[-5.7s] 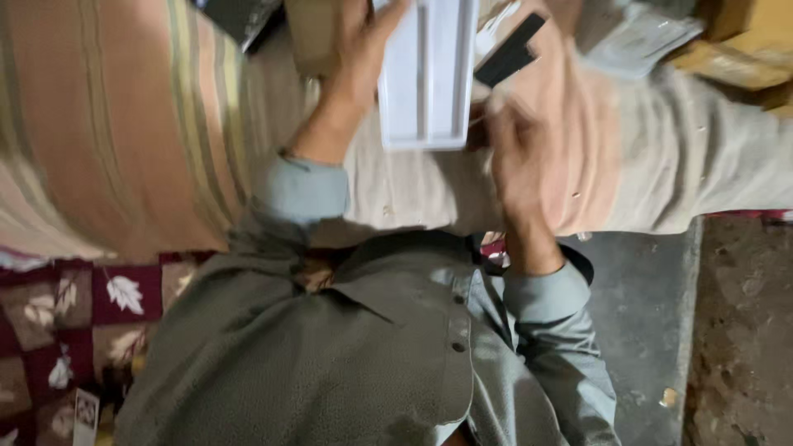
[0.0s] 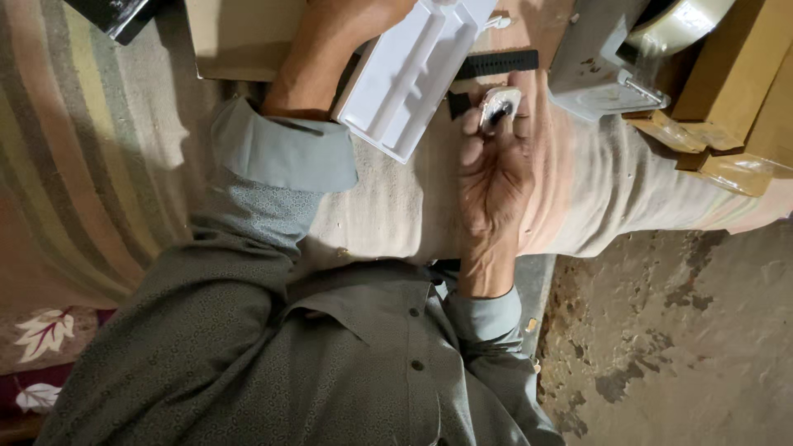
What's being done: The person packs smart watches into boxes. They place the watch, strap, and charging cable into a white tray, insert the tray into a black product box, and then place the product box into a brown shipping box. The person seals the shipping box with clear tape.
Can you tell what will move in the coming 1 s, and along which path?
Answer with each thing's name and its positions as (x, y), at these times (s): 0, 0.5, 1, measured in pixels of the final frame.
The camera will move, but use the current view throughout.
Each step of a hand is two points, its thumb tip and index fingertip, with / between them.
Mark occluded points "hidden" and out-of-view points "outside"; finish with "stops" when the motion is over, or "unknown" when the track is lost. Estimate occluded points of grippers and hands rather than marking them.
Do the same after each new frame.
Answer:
smart watch body: (499, 109) (504, 118) (541, 104)
right hand: (519, 127)/(514, 85) (495, 138)/(545, 74) (510, 93)/(574, 73)

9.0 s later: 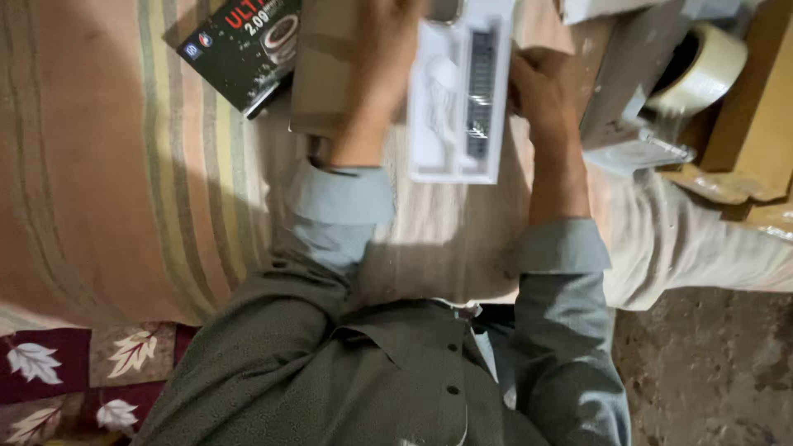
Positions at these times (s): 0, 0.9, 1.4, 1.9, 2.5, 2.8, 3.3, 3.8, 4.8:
white plastic tray: (461, 81) (493, 156) (493, 156) (501, 153) (521, 162) (520, 163) (522, 157) (520, 161) (523, 170)
smart watch body: (444, 7) (501, 102) (501, 102) (546, 117) (576, 133) (576, 135) (576, 129) (578, 130) (574, 144)
black watch strap: (480, 94) (505, 173) (505, 173) (501, 173) (513, 183) (513, 183) (513, 179) (501, 188) (517, 191)
white charging cable: (441, 105) (483, 168) (483, 168) (498, 154) (521, 165) (518, 166) (522, 162) hidden hidden
white paper leaflet: hidden (492, 31) (673, 91) (552, 222) (584, 236) (533, 239) (506, 243) (517, 155) (505, 154)
left hand: outside (491, 86)/(480, 62) (487, 53)/(469, 50) (499, 118)/(486, 105) (527, 127)/(538, 113) (530, 131)/(542, 114) (533, 129)/(545, 107) (535, 131)/(548, 113) (446, 36)/outside
right hand: (510, 54)/(503, 69) (486, 42)/(522, 55) (644, 123)/(649, 108) (556, 224)/(548, 213) (578, 244)/(574, 242) (540, 250)/(529, 255) (514, 254)/(504, 260) (531, 164)/(520, 181) (535, 197)/(522, 192)

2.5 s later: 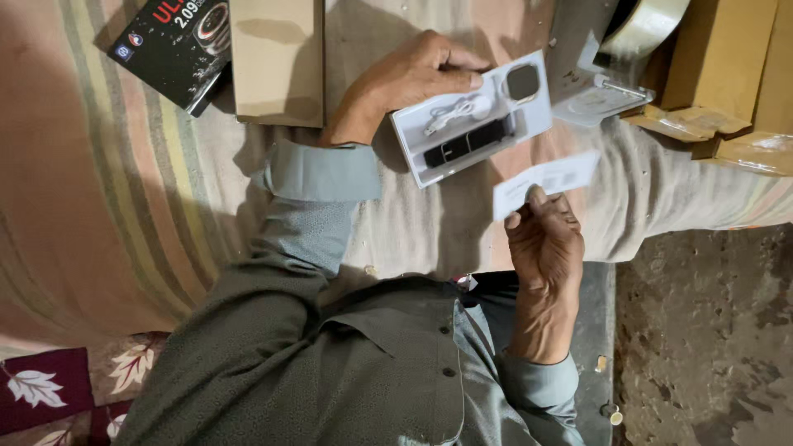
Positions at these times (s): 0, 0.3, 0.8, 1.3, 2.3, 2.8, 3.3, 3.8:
white plastic tray: (472, 119) (470, 120) (469, 113) (468, 117) (473, 125) (474, 121) (499, 132) hidden
black watch strap: (468, 142) (467, 142) (466, 137) (455, 148) (472, 149) (472, 144) (488, 156) hidden
white paper leaflet: (545, 185) (498, 196) (471, 205) (467, 113) (457, 115) (449, 112) (471, 116) hidden
black box lid with brown interior: (279, 55) (279, 55) (279, 55) (279, 55) (279, 55) (342, 25) (481, 57) (491, 125)
left hand: (475, 85)/(486, 70) (478, 88)/(489, 70) (480, 84)/(490, 61) (482, 86)/(493, 67) (378, 3)/outside (360, 68)/(307, 11) (440, 86)/(453, 41) (451, 188)/(507, 114)
right hand: (541, 194)/(536, 192) (506, 207)/(496, 213) (481, 215)/(472, 222) (482, 119)/(475, 139) (494, 154)/(481, 152) (480, 148)/(468, 147) (490, 149)/(480, 148) (508, 145)/(478, 137)

